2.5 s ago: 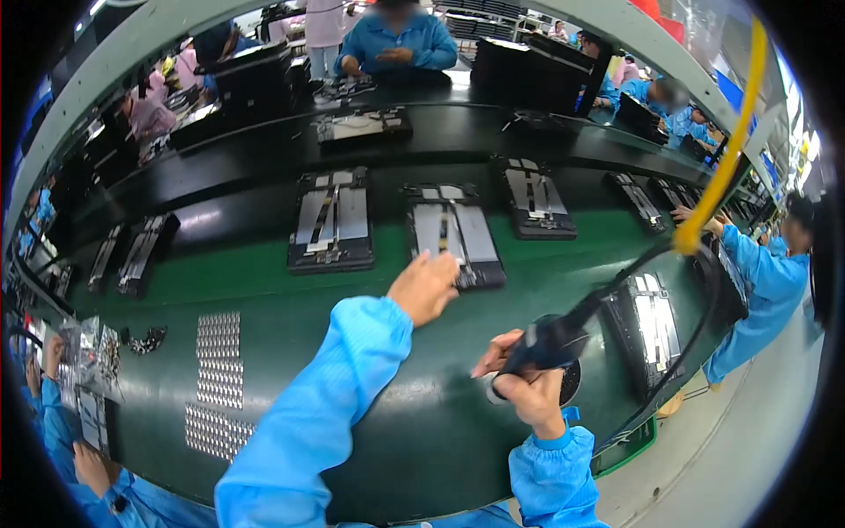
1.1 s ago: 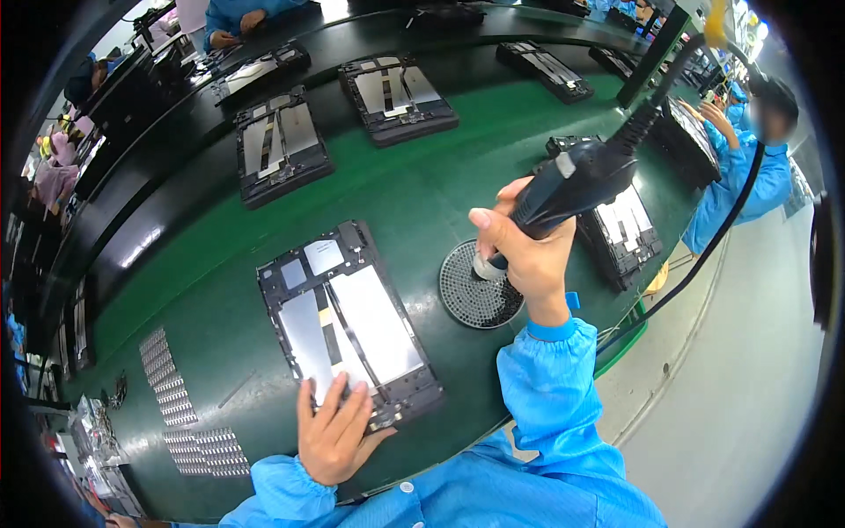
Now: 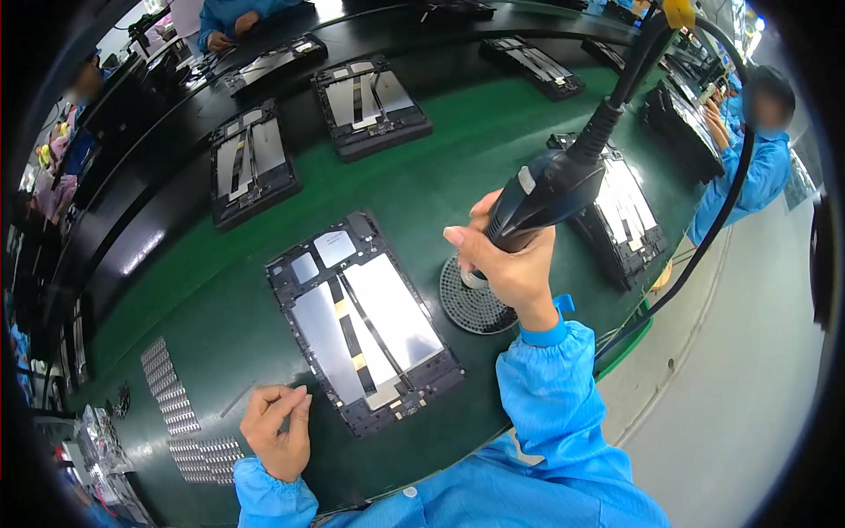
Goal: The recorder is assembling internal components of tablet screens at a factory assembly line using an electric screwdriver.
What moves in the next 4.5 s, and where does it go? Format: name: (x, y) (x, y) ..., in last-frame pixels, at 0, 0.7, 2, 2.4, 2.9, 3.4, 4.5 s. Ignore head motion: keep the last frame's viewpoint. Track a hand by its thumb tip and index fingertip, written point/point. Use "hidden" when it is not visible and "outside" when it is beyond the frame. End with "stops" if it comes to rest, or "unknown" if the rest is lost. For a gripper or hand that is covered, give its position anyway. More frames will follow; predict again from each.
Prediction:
black electric screwdriver: (544, 195) (519, 224) (316, 224) (341, 208) (218, 257) (282, 224) (575, 159)
left hand: (306, 401)/(297, 393) (310, 331)/(309, 327) (307, 325)/(304, 320) (276, 398)/(276, 385) (650, 432)/(657, 423) (181, 389)/(172, 371) (138, 364)/(131, 355)
right hand: (451, 235)/(474, 210) (398, 268)/(434, 213) (258, 305)/(260, 264) (265, 300)/(272, 260) (210, 304)/(224, 272) (237, 305)/(239, 275) (486, 193)/(507, 169)

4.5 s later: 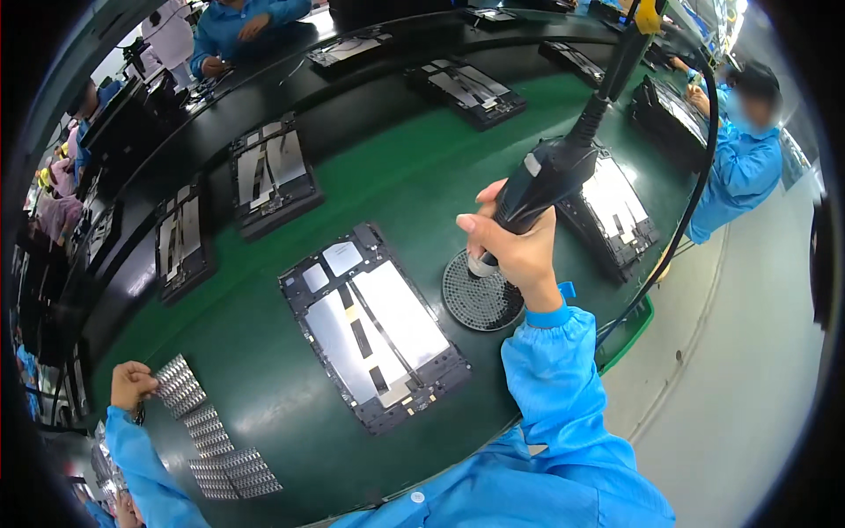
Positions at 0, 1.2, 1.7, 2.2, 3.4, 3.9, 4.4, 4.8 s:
black electric screwdriver: (541, 185) (512, 199) (274, 235) (275, 223) (416, 287) (407, 312) (388, 313) (583, 185)
open tablet assembly: (374, 327) (374, 327) (374, 327) (374, 327) (312, 183) (262, 175) stops
open tablet assembly: (273, 172) (273, 172) (273, 172) (273, 172) (273, 172) (199, 211) (186, 265) (372, 325)
sheet of small metal brackets: (178, 385) (250, 395) stops
left hand: (153, 381)/(145, 373) (230, 419)/(225, 412) (325, 398)/(319, 397) (294, 377)/(294, 368) (328, 249)/(313, 224) (196, 286)/(193, 244) (134, 324)/(121, 302) (372, 436)/(363, 405)
right hand: (465, 221)/(482, 198) (408, 254)/(430, 216) (235, 311)/(236, 274) (239, 296)/(241, 264) (352, 351)/(351, 306) (350, 372)/(338, 309) (349, 378)/(367, 317) (494, 224)/(516, 197)

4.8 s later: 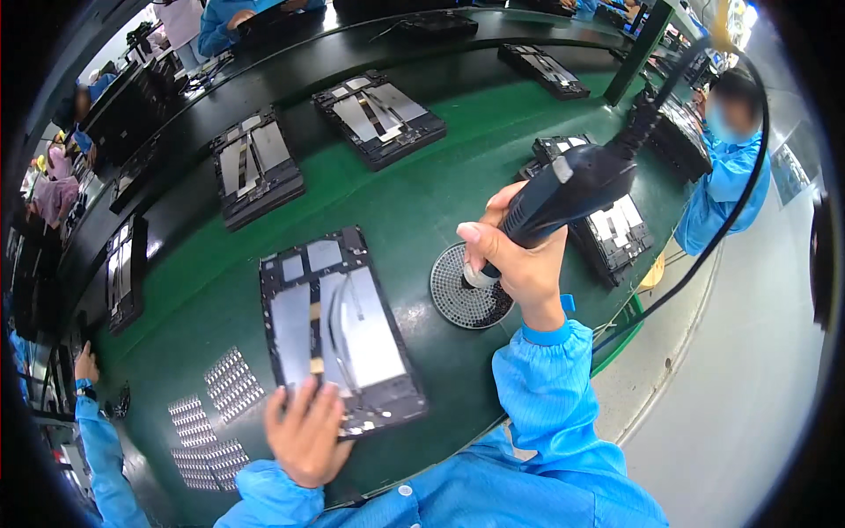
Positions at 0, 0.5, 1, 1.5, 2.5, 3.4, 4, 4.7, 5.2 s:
black electric screwdriver: (565, 194) (541, 185) (498, 200) (578, 203) (379, 195) (394, 183) (649, 141) (603, 159) (631, 151)
open tablet assembly: (337, 330) (370, 317) (394, 316) (450, 283) stops
sheet of small metal brackets: (232, 384) (232, 384) (232, 384) (232, 384) (232, 384) (232, 384) (293, 376) (312, 358) (299, 362)
left hand: (343, 435)/(334, 404) (413, 425)/(398, 398) (377, 394)/(383, 385) (318, 363)/(310, 354) (355, 303)/(349, 305) (313, 321)/(309, 308) (259, 368)/(250, 358) (319, 364)/(318, 355) (406, 355)/(399, 340)
right hand: (467, 231)/(492, 204) (460, 223)/(481, 203) (449, 230)/(464, 222) (498, 221)/(523, 193) (300, 274)/(311, 232) (316, 268)/(328, 234) (566, 172)/(584, 136) (534, 194)/(552, 170) (549, 178)/(570, 154)

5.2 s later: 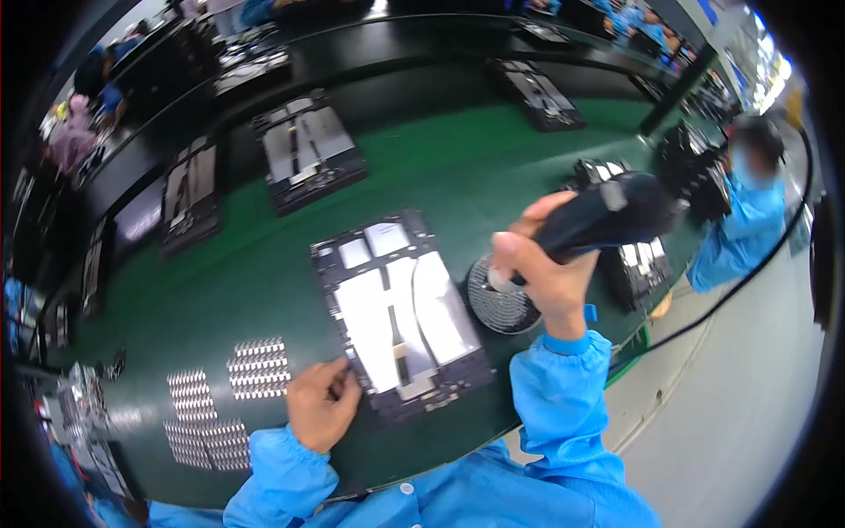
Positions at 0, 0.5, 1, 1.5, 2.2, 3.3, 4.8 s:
black electric screwdriver: (601, 218) (370, 177) (366, 182) (366, 194) (480, 308) (640, 197) (670, 186)
open tablet assembly: (400, 314) (400, 314) (400, 314) (408, 319) (392, 127) (365, 129) (365, 129)
open tablet assembly: (308, 149) (308, 149) (308, 149) (308, 149) (308, 149) (392, 268) (498, 285)
left hand: (351, 377)/(346, 362) (362, 367)/(360, 355) (360, 367)/(365, 355) (419, 421)/(422, 398) (394, 185)/(385, 164) (321, 370)/(317, 323) (429, 304)/(426, 300)
right hand: (499, 238)/(529, 213) (296, 255)/(310, 218) (296, 255)/(311, 221) (297, 265)/(310, 232) (397, 357)/(412, 317) (576, 209)/(594, 192) (606, 198)/(625, 174)

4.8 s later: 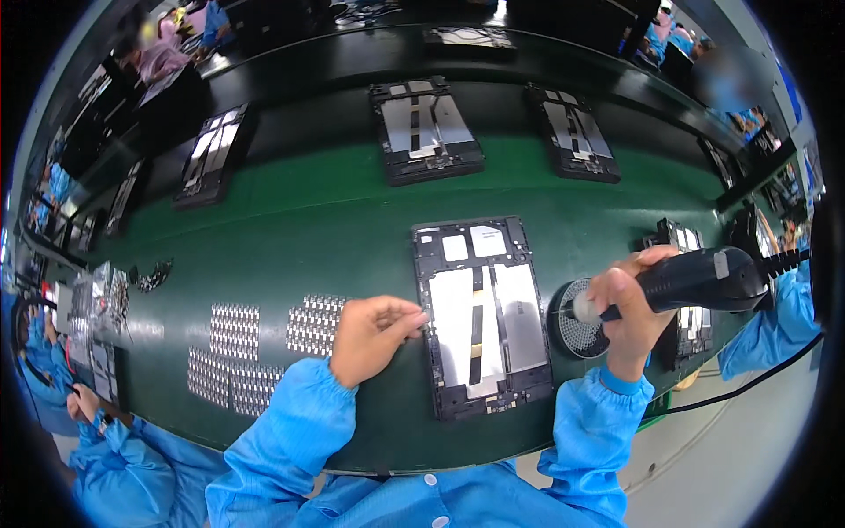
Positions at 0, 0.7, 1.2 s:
black electric screwdriver: (689, 281) (542, 217) (555, 210)
left hand: (418, 317)/(419, 312) (441, 297)/(432, 291) (453, 299)/(443, 294)
right hand: (613, 273)/(645, 252) (426, 259)/(455, 225) (443, 254)/(470, 221)

